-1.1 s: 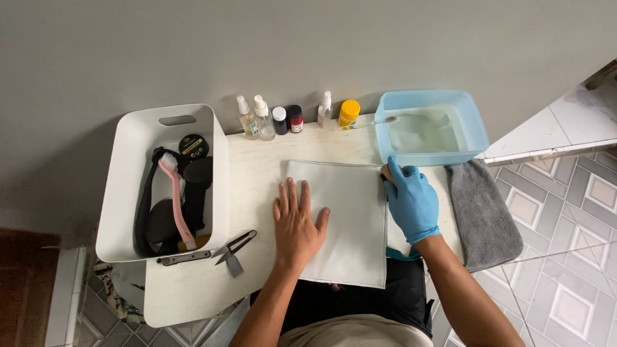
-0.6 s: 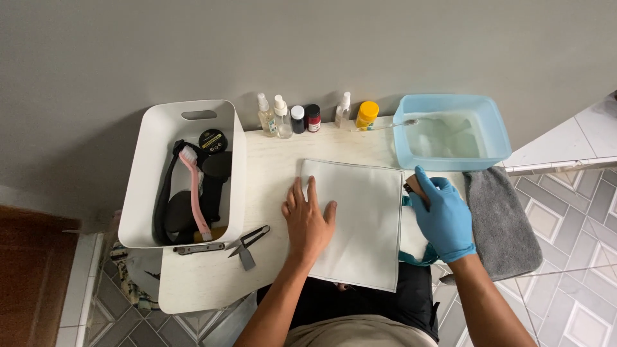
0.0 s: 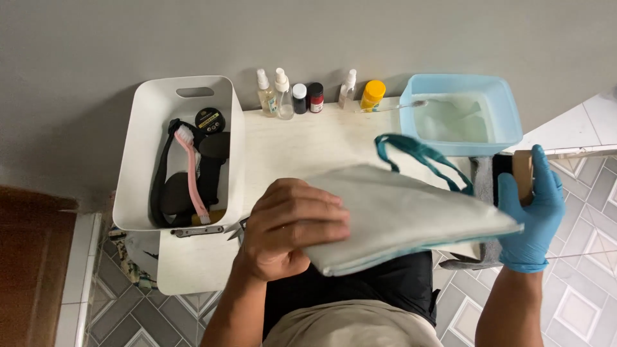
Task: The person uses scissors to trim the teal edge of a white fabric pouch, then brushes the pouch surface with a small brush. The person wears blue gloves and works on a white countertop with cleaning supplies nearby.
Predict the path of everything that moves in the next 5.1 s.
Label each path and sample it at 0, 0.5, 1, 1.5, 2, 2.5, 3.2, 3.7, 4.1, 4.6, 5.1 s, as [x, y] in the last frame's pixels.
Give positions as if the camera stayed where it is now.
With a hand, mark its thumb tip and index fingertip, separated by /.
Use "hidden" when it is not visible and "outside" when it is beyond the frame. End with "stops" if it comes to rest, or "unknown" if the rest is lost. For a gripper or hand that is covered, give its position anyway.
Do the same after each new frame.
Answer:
white fabric pouch with teal handles: [395, 214] [352, 193] stops
wooden brush with black bristles: [514, 177] [423, 189] [348, 189] [333, 169] [346, 154] [311, 163] [345, 227] [365, 183] [361, 191] [389, 175] [401, 176]
left hand: [313, 241]/[345, 231] [301, 232]/[327, 216] [334, 228]/[316, 194] [333, 228]/[316, 195] [332, 228]/[316, 194] [332, 229]/[315, 195] [335, 237]/[304, 191] [342, 262]/[301, 191] [346, 263]/[305, 193] [376, 252]/[388, 227] [395, 263]/[399, 264]
right hand: [509, 180]/[537, 152] [420, 195]/[425, 164] [343, 194]/[334, 176] [325, 172]/[320, 153] [335, 156]/[332, 138] [303, 171]/[294, 156] [337, 234]/[323, 209] [359, 192]/[357, 166] [356, 199]/[352, 176] [393, 167]/[394, 152] [410, 170]/[413, 155]

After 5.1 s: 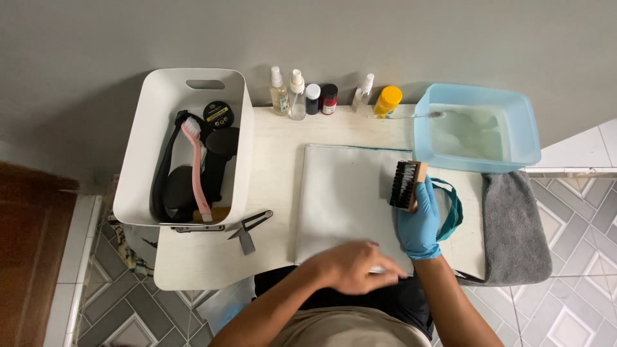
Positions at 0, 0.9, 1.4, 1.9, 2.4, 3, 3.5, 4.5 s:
wooden brush with black bristles: [408, 185] [347, 178] [285, 158] [279, 155] stops
black round applicator pad: [223, 141] [223, 141] [223, 141] [223, 141] [210, 141] [321, 141] [372, 149] [411, 182]
left hand: [398, 279]/[402, 279] [341, 250]/[346, 240] [339, 248]/[344, 244] [331, 247]/[341, 241] [334, 244]/[342, 241] [323, 233]/[326, 231] [321, 236]/[318, 216] [352, 223]/[321, 188]
right hand: [419, 182]/[423, 167] [338, 187]/[333, 160] [266, 169]/[256, 150] [223, 195]/[214, 177] [222, 138]/[224, 144] [313, 129]/[326, 123] [375, 151]/[376, 151] [429, 182]/[435, 203]

